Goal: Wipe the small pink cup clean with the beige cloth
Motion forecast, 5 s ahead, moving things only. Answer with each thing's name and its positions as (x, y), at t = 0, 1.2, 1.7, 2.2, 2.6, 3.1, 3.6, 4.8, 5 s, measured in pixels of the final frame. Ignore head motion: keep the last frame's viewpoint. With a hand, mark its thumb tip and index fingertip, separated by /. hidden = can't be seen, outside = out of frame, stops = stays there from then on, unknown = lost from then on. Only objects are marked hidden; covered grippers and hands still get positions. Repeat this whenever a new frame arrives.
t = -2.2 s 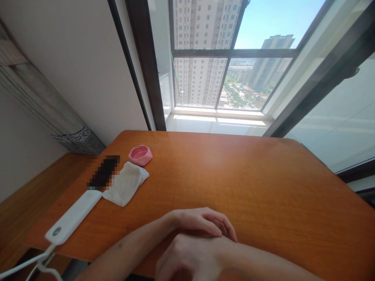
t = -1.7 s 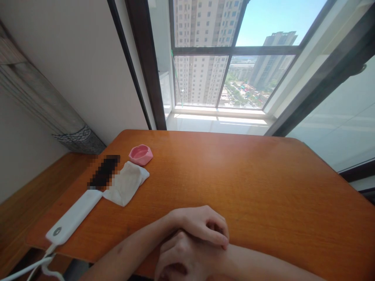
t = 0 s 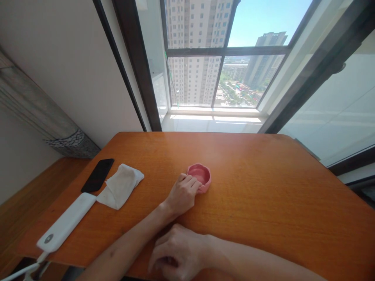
beige cloth: (121, 186) (166, 166) (166, 195) (166, 186) (165, 194) (162, 205) (175, 233) (166, 236) (164, 225)
left hand: (197, 187)/(200, 190) (160, 160)/(160, 151) (162, 172)/(165, 167) (183, 205)/(185, 194) (165, 221)/(166, 221) (131, 216)/(133, 215) (136, 173)/(134, 167) (116, 265)/(117, 265) (129, 215)/(130, 214)
right hand: (165, 270)/(152, 274) (166, 260)/(154, 266) (187, 222)/(178, 226) (188, 204)/(189, 204) (185, 208)/(185, 206) (193, 206)/(188, 205) (216, 186)/(212, 191) (203, 271)/(204, 275) (199, 214)/(204, 226)

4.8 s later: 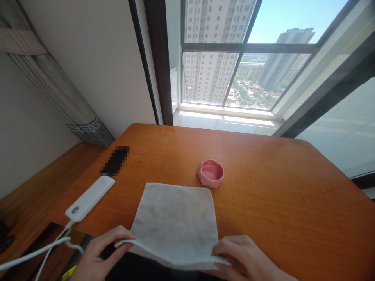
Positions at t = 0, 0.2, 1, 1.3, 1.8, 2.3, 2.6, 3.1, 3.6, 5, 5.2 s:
small pink faceted cup: (211, 173) (211, 173) (211, 173) (211, 173) (211, 173) (211, 173) (211, 173) (211, 173) (210, 173) (198, 172) (196, 170)
beige cloth: (176, 222) (175, 212) (176, 206) (175, 206) (198, 203) (201, 211) (200, 210) (235, 185) (258, 159) (202, 191) (205, 184)
left hand: (132, 240)/(132, 241) (144, 198)/(144, 199) (139, 208)/(132, 211) (143, 212)/(137, 215) (202, 222)/(210, 215) (187, 218)/(188, 215) (192, 206)/(188, 210) (242, 213)/(251, 204) (210, 191)/(207, 163) (193, 162)/(203, 161) (190, 158)/(201, 158)
right hand: (214, 257)/(214, 262) (211, 206)/(214, 218) (212, 209)/(205, 208) (192, 236)/(183, 239) (206, 197)/(203, 204) (216, 207)/(218, 198) (205, 236)/(200, 203) (246, 182)/(236, 184) (247, 171)/(249, 156) (209, 200)/(198, 196) (207, 194)/(204, 191)

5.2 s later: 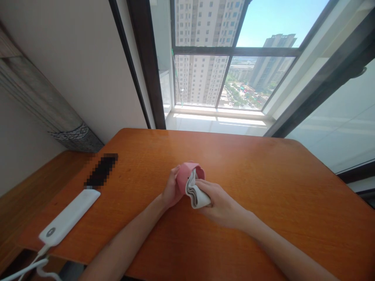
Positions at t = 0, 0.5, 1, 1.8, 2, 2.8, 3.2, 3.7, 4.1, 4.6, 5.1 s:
small pink faceted cup: (189, 177) (199, 183) (192, 183) (194, 187) (193, 186) (193, 191) (192, 189) (194, 190) (194, 188) (196, 190) (195, 184)
beige cloth: (197, 193) (219, 183) (199, 208) (202, 203) (201, 208) (210, 197) (207, 203) (215, 193) (206, 205) (216, 190) (214, 194)
left hand: (182, 165)/(194, 163) (208, 210)/(195, 170) (188, 177)/(198, 171) (190, 176)/(197, 173) (186, 169)/(199, 169) (190, 188)/(198, 175) (184, 176)/(196, 167) (193, 196)/(196, 174) (185, 175)/(198, 167) (198, 201)/(197, 175) (186, 179)/(196, 165)
right hand: (199, 204)/(197, 201) (204, 180)/(203, 171) (193, 209)/(195, 209) (189, 213)/(196, 208) (195, 207)/(196, 211) (191, 212)/(199, 202) (193, 206)/(199, 209) (195, 204)/(198, 193) (193, 205)/(199, 208) (199, 193)/(201, 190) (196, 198)/(202, 200)

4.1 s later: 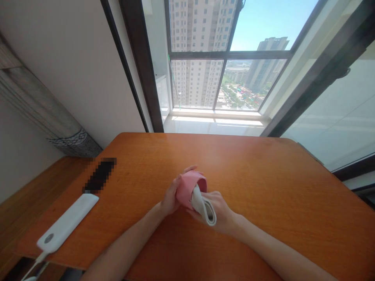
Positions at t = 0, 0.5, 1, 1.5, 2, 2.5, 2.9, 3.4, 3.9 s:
beige cloth: (203, 205) (212, 190) (210, 195) (212, 191) (217, 181) (203, 202) (217, 184) (214, 195) (201, 204)
left hand: (182, 176)/(195, 168) (194, 201)/(193, 176) (182, 180)/(192, 166) (190, 195)/(191, 175) (192, 193)/(191, 165) (187, 182)/(196, 173) (192, 194)/(190, 166) (194, 208)/(192, 178) (185, 178)/(196, 171)
right hand: (189, 206)/(196, 209) (195, 194)/(198, 191) (193, 199)/(199, 200) (193, 201)/(196, 192) (197, 184)/(202, 185) (186, 219)/(196, 210) (196, 190)/(201, 189) (194, 206)/(195, 193) (203, 215)/(194, 213)

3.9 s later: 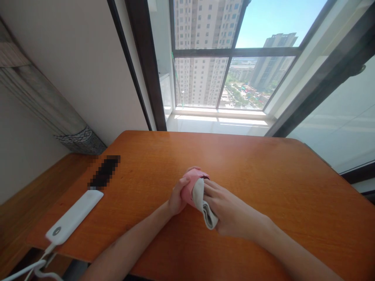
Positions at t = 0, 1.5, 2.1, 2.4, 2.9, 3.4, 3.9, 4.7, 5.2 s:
small pink faceted cup: (192, 186) (191, 188) (200, 192) (192, 189) (201, 185) (195, 193) (203, 192) (202, 190) (193, 194)
beige cloth: (204, 203) (203, 203) (215, 187) (209, 196) (220, 181) (205, 209) (219, 185) (220, 181) (200, 211)
left hand: (188, 177)/(199, 170) (186, 179)/(196, 173) (207, 213)/(206, 183) (189, 182)/(196, 174) (203, 205)/(195, 170) (187, 182)/(202, 177) (209, 216)/(200, 180) (206, 210)/(195, 170) (189, 177)/(204, 179)
right hand: (206, 214)/(197, 211) (193, 207)/(197, 212) (203, 176)/(199, 178) (193, 203)/(199, 205) (204, 178)/(202, 177) (189, 223)/(198, 215) (208, 174)/(202, 176) (205, 177)/(203, 180) (187, 220)/(194, 218)

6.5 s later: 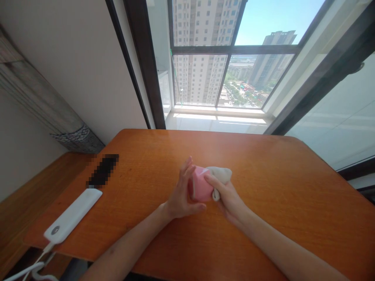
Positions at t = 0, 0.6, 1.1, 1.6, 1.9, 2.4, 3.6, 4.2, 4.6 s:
small pink faceted cup: (202, 183) (195, 185) (197, 188) (196, 184) (198, 188) (194, 183) (190, 182) (189, 181) (199, 185)
beige cloth: (220, 178) (205, 198) (218, 184) (216, 184) (217, 182) (211, 192) (215, 179) (198, 192) (214, 183)
left hand: (205, 207)/(194, 166) (188, 171)/(201, 170) (202, 199)/(196, 172) (188, 174)/(197, 164) (203, 199)/(197, 171) (186, 169)/(200, 166) (184, 169)/(193, 164) (179, 170)/(189, 164) (207, 209)/(201, 174)
right hand: (205, 175)/(202, 174) (194, 205)/(197, 206) (199, 189)/(199, 188) (197, 192)/(200, 190) (203, 184)/(200, 182) (195, 198)/(200, 198) (223, 177)/(222, 184) (192, 203)/(184, 193) (203, 179)/(198, 175)

